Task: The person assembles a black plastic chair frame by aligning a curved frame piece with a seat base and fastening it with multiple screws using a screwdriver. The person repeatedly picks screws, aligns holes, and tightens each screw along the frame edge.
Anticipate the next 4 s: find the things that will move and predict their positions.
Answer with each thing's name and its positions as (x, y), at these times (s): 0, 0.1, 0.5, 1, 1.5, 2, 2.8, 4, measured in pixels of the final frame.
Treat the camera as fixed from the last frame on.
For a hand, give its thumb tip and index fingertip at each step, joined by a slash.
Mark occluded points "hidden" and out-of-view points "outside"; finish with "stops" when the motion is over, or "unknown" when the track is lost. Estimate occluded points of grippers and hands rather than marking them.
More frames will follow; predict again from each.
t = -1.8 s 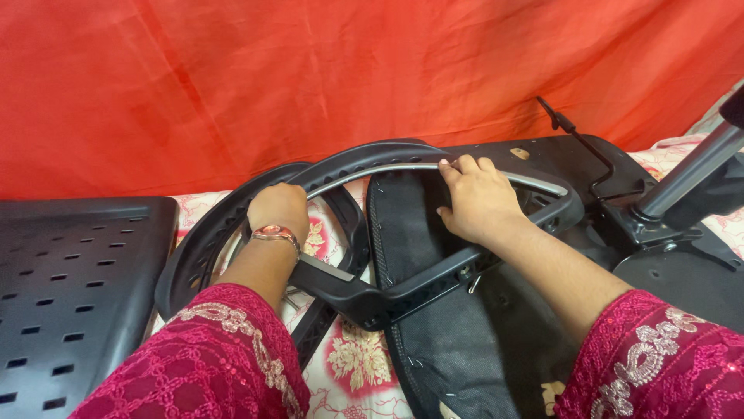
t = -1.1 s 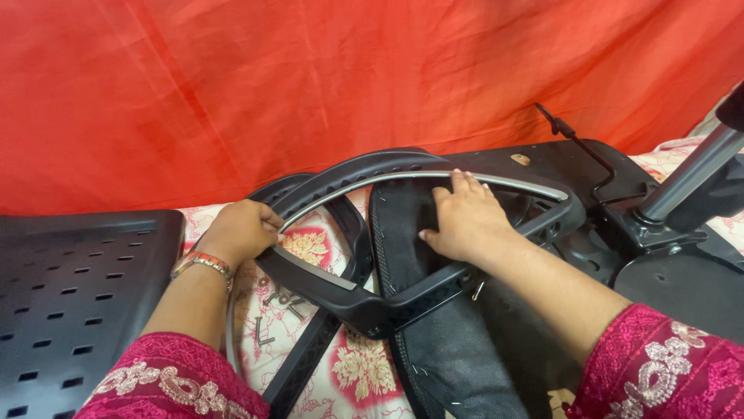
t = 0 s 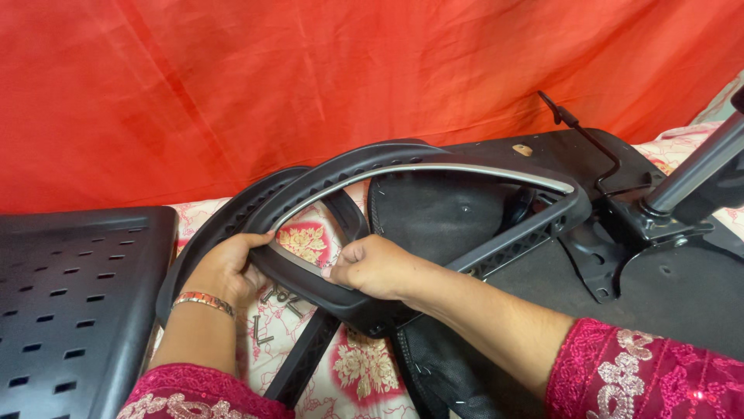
black plastic loop armrest with silver trim: (372, 158) (372, 159) (372, 159) (378, 155) (364, 159) (369, 160) (421, 218) (466, 232)
left hand: (269, 232)/(273, 222) (268, 230)/(269, 224) (315, 259)/(313, 254) (325, 274)/(316, 282) (321, 274)/(310, 286) (329, 275)/(318, 282) (351, 274)/(317, 252) (285, 161)/(302, 199)
right hand: (327, 276)/(334, 285) (328, 276)/(330, 283) (338, 283)/(353, 296) (338, 285)/(362, 288) (348, 286)/(357, 293) (361, 293)/(386, 289) (481, 234)/(461, 191) (512, 148)/(514, 145)

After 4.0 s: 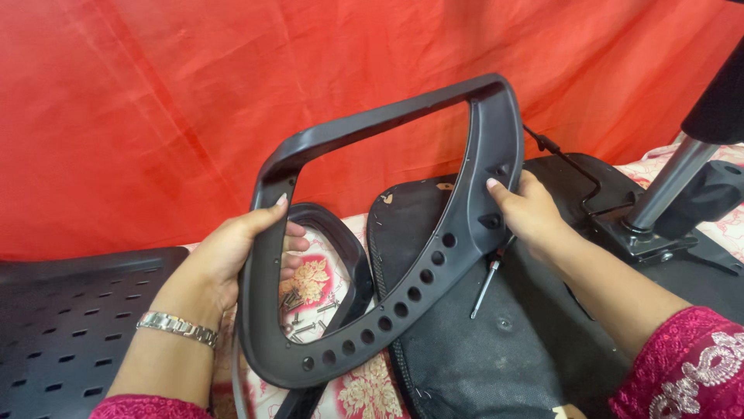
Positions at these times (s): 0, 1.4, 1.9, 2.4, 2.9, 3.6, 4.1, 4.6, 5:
black plastic loop armrest with silver trim: (448, 258) (456, 280) (461, 273) (469, 277) (460, 288) (449, 274) stops
black-handled screwdriver: (495, 263) (504, 257) (526, 250) (536, 278) stops
small metal screw: hidden hidden hidden hidden hidden hidden (289, 271) (364, 243) (372, 259)
left hand: (282, 200)/(297, 233) (304, 269)/(309, 289) (326, 273)/(328, 288) (360, 291)/(363, 302) (318, 281)/(321, 291) (311, 298)/(312, 294) (301, 267)/(298, 268) (368, 254)/(369, 252) (380, 273)/(382, 258)
right hand: (489, 180)/(493, 177) (502, 248)/(505, 234) (512, 195)/(506, 211) (511, 213)/(520, 193) (457, 246)/(461, 232) (461, 251)/(466, 245) (459, 251)/(465, 246) (382, 243)/(373, 243) (395, 259)/(387, 253)

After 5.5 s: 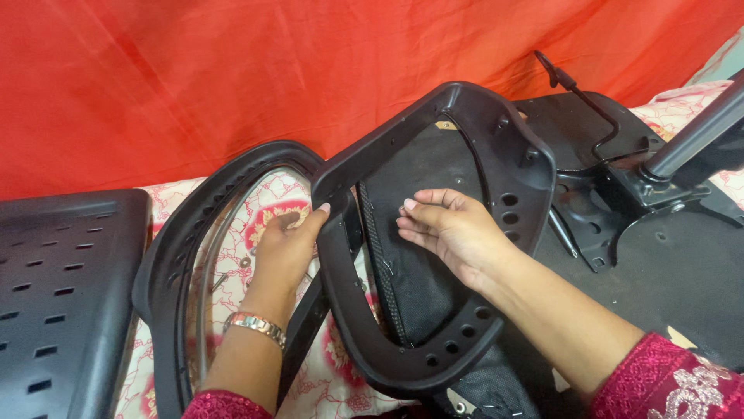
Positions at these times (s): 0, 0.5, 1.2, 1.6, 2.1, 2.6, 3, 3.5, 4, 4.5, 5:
black-handled screwdriver: (559, 228) (559, 228) (559, 228) (559, 228) (559, 228) (559, 228) (558, 217) (588, 133) (453, 132) (399, 136) (391, 139)
small metal screw: (403, 206) (367, 214) (332, 219) (332, 221) (336, 217) (332, 222) (332, 222) (332, 222) (332, 222) (330, 227) (330, 228)
left hand: (323, 208)/(301, 214) (332, 219)/(340, 221) (327, 223)/(335, 225) (328, 224)/(336, 226) (327, 225)/(334, 223) (323, 223)/(329, 222) (314, 224)/(329, 218) (327, 222)/(332, 225) (329, 226)/(333, 228) stops
right hand: (413, 205)/(414, 198) (374, 212)/(382, 196) (341, 217)/(355, 197) (342, 220)/(354, 197) (345, 213)/(352, 203) (571, 157)/(580, 143) (551, 212)/(561, 192) (587, 122)/(569, 137) (445, 125)/(434, 135) (382, 144)/(382, 145) (376, 150)/(376, 149)

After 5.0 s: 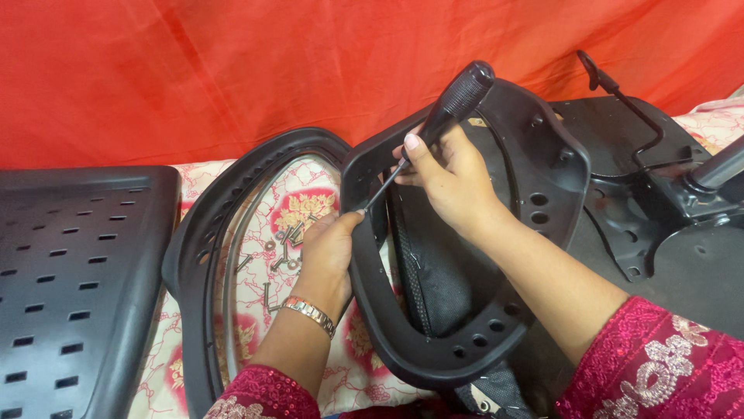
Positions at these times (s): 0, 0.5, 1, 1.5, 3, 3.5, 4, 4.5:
black-handled screwdriver: (432, 128) (417, 125) (413, 123) (391, 120) (389, 116) (395, 125) (385, 118) (380, 117)
right hand: (413, 139)/(412, 138) (392, 148)/(403, 139) (381, 152)/(401, 117) (370, 147)/(380, 101) (363, 144)/(375, 103) (369, 149)/(383, 113) (371, 152)/(389, 105) (368, 143)/(374, 90)

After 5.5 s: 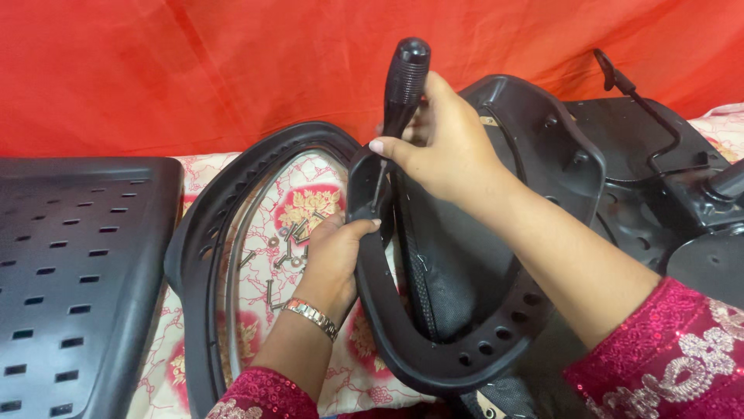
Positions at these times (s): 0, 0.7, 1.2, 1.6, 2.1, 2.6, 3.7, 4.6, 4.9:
black-handled screwdriver: (398, 119) (382, 125) (395, 118) (458, 198) (468, 188) stops
small metal screw: hidden hidden hidden hidden hidden hidden (407, 212) (433, 205) (435, 193)
left hand: (374, 223)/(374, 213) (376, 222)/(376, 213) (374, 222)/(374, 213) (366, 226)/(371, 223) (305, 236)/(309, 222) (334, 232)/(339, 224) (404, 218)/(401, 209) (363, 235)/(345, 254) (362, 193)/(358, 214)
right hand: (374, 146)/(398, 103) (366, 156)/(372, 118) (378, 139)/(405, 108) (488, 201)/(464, 183) (495, 198)/(464, 188) (494, 201)/(466, 187) (420, 208)/(407, 205) (441, 205)/(436, 199) (442, 196)/(441, 187)

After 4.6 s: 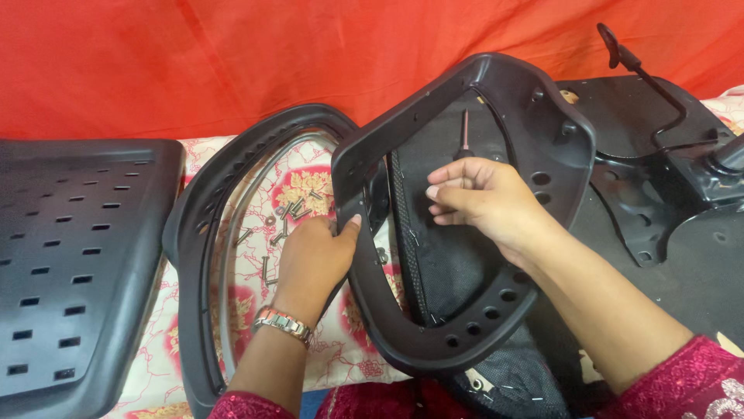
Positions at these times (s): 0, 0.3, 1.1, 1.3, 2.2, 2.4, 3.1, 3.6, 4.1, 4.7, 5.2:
small metal screw: (428, 190) (430, 177) (373, 198) stops
left hand: (356, 220)/(338, 240) (354, 177)/(351, 199) (355, 178)/(365, 186) (353, 178)/(363, 186) (354, 176)/(363, 189) (354, 176)/(362, 188) (355, 176)/(363, 189) stops
right hand: (436, 190)/(431, 184) (437, 181)/(436, 171) (376, 196)/(380, 191) (375, 197)/(379, 195) (380, 190)/(380, 192) (380, 194)/(378, 195) (377, 197)/(378, 192) (374, 198)/(376, 196) (371, 197)/(391, 201) (375, 198)/(383, 195) (462, 172)/(440, 156)

